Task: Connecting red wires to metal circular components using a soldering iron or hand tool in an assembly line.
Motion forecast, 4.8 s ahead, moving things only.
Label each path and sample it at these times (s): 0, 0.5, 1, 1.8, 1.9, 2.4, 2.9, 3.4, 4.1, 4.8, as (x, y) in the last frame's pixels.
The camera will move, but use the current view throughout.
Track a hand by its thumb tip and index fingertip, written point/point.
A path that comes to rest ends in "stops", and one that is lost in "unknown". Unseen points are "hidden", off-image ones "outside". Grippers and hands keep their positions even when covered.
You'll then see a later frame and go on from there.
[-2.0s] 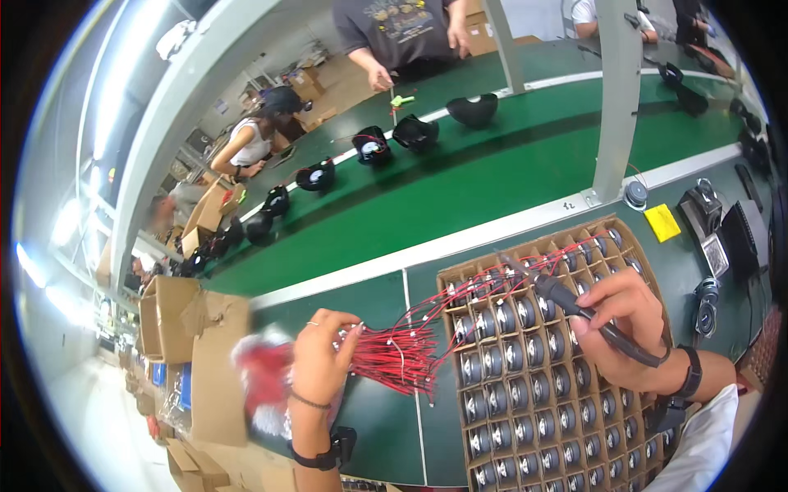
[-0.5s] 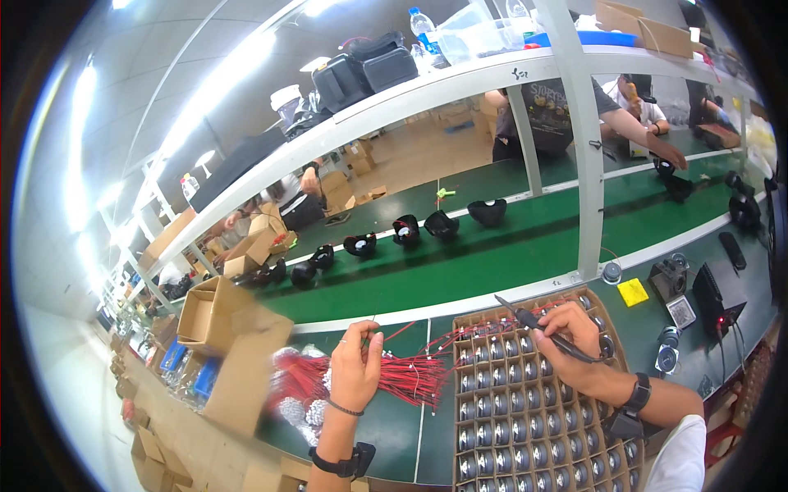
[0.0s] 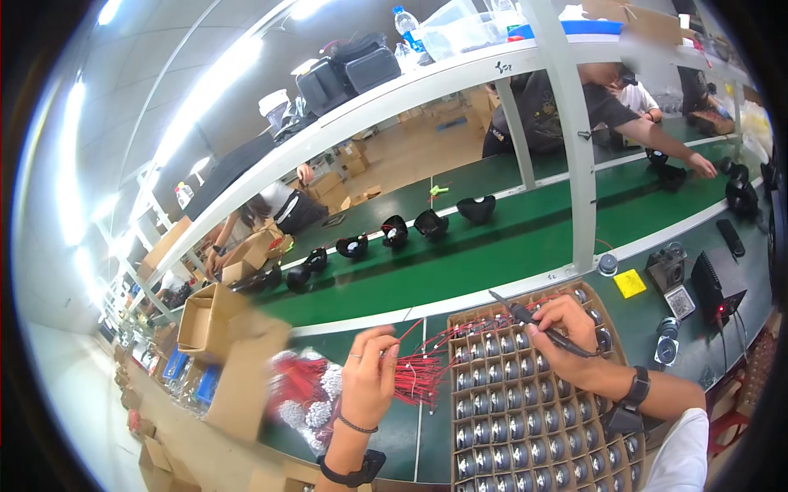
black soldering iron: (539, 325) (540, 321) (540, 323) (537, 331) (536, 333) (550, 317) (554, 316) (543, 316) (657, 264) (695, 275)
red wire lead with white connector: (392, 343) (420, 359) (450, 362) (473, 349) (472, 345) (485, 336) (476, 323) (455, 341) (419, 369) hidden
left hand: (396, 346)/(394, 340) (417, 368)/(417, 360) (451, 367)/(449, 363) (471, 355)/(469, 349) (470, 352)/(468, 344) (490, 342)/(485, 333) (486, 332)/(478, 319) (461, 353)/(465, 350) (425, 371)/(430, 373) (409, 393)/(418, 400)
right hand: (535, 328)/(545, 325) (537, 326)/(547, 324) (536, 325)/(547, 316) (534, 347)/(546, 332) (535, 350)/(547, 333) (549, 336)/(564, 325) (553, 331)/(566, 326) (542, 335)/(554, 327) (659, 267)/(666, 262) (703, 268)/(694, 268)

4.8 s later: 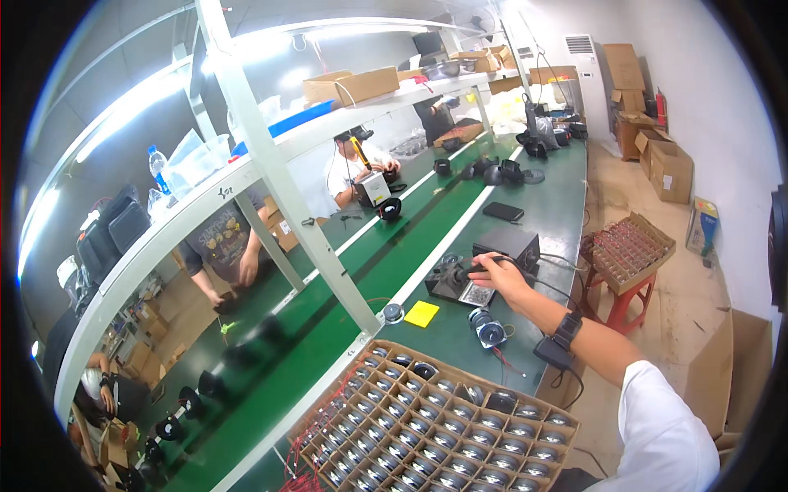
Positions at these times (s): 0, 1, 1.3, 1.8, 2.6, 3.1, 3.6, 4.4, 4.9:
right hand: (482, 254)/(474, 260) (595, 401)/(592, 414) (561, 422)/(556, 429) (531, 424)/(531, 428) (618, 403)/(609, 401) unknown

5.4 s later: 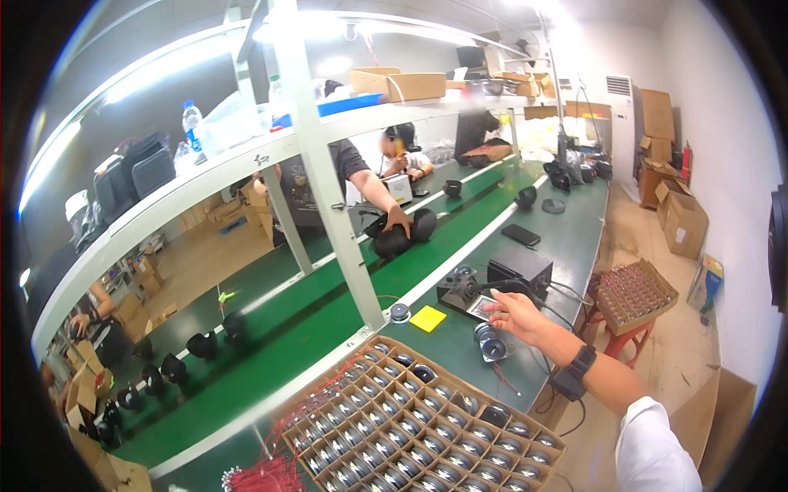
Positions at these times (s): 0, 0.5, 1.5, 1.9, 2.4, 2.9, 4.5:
black soldering iron: (485, 287) (496, 285) (428, 331) (351, 371) (377, 378) (372, 396) (374, 387)
red wire lead with white connector: hidden (287, 491) (297, 454) (301, 440) (307, 433) (312, 433) (315, 440)
left hand: outside outside/(296, 489) (301, 458)/(301, 458) (307, 439)/(306, 442) (309, 432)/(308, 432) (317, 432)/(312, 436) (320, 437)/(316, 442)
right hand: (494, 292)/(491, 299) (498, 277)/(492, 280) (451, 337)/(433, 330) (357, 381)/(361, 361) (388, 389)/(389, 368) (388, 410)/(381, 392) (390, 401)/(388, 386)

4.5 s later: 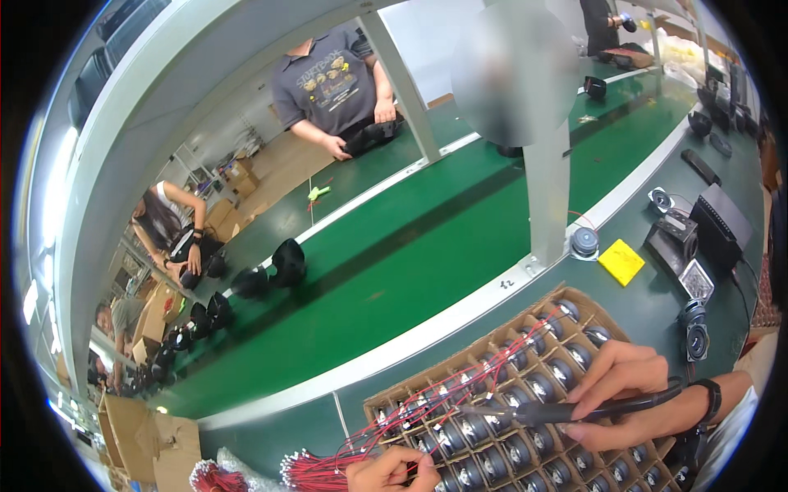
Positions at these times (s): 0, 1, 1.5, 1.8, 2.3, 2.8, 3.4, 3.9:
black soldering iron: (554, 413) (533, 438) (528, 440) (526, 441) (525, 441) stops
right hand: (568, 435)/(578, 415) (557, 451)/(553, 440) (551, 459)/(550, 448) (549, 460)/(547, 449) (549, 461)/(545, 449) (549, 468)/(544, 454) stops

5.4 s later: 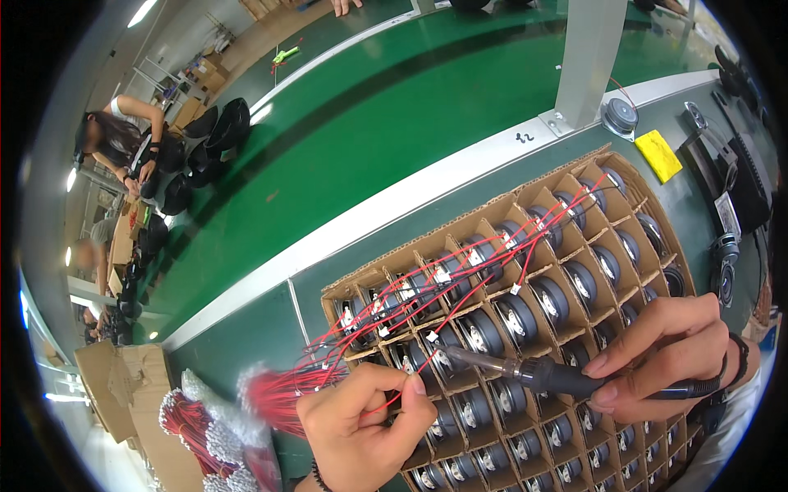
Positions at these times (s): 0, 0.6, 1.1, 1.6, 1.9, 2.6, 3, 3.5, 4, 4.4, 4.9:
right hand: (600, 413)/(607, 401) (598, 404)/(607, 392) (603, 405)/(612, 400) (601, 399)/(604, 385) (602, 401)/(609, 387) (605, 402)/(608, 390) (605, 405)/(606, 392) (599, 404)/(602, 390) (600, 406)/(602, 395) stops

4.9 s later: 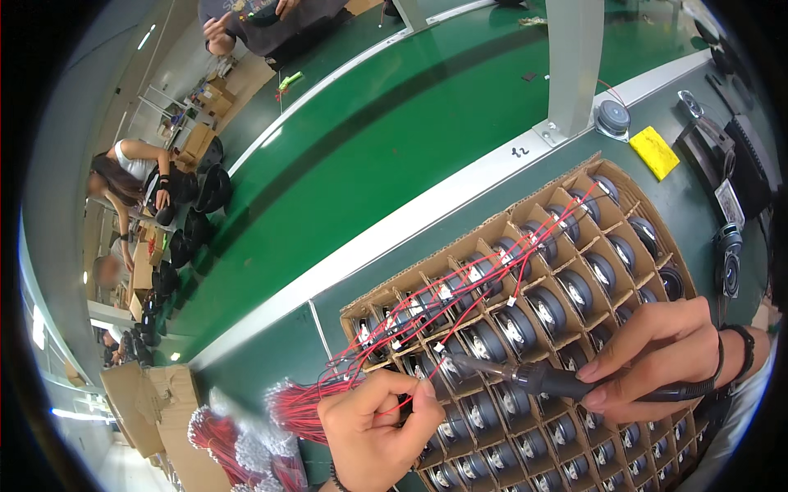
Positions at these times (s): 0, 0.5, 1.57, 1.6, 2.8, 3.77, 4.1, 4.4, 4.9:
black soldering iron: (566, 384) (567, 382) (566, 385) (566, 384) (564, 385) (589, 374) stops
right hand: (600, 407)/(598, 396) (597, 401)/(595, 391) (591, 409)/(603, 401) (591, 409)/(603, 401) (592, 410)/(592, 399) (611, 402)/(618, 383) stops

